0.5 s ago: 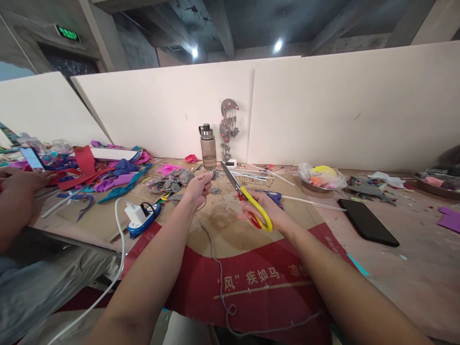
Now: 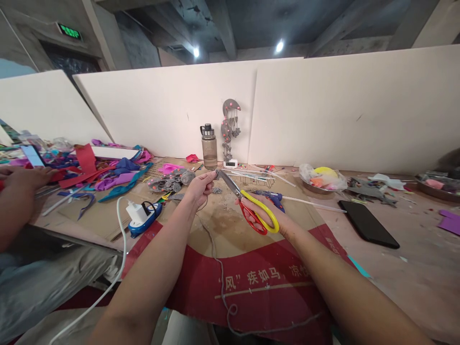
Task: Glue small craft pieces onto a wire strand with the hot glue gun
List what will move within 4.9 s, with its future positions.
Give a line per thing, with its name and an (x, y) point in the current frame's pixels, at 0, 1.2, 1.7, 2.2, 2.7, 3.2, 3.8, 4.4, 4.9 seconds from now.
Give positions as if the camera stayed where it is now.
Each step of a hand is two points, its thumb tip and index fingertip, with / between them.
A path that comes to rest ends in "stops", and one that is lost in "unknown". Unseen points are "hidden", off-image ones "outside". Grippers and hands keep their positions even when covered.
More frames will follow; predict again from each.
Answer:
scissors with red and yellow handles: (249, 204) (249, 206) (250, 206) (251, 206) (249, 206) (246, 218) (243, 231) stops
blue hot glue gun: (273, 198) (273, 198) (273, 198) (273, 198) (273, 198) (273, 198) (271, 197) (260, 182) (259, 183)
gray strand with small craft piece: (216, 175) (217, 176) (217, 176) (218, 177) (216, 176) (213, 174) (227, 178) (229, 180) (230, 181)
left hand: (218, 174)/(216, 176) (219, 175)/(216, 178) (219, 175)/(217, 179) (220, 176)/(218, 179) (217, 174)/(215, 177) (215, 174)/(211, 175) (228, 180)/(224, 180) (231, 180)/(223, 184) (232, 181)/(224, 185)

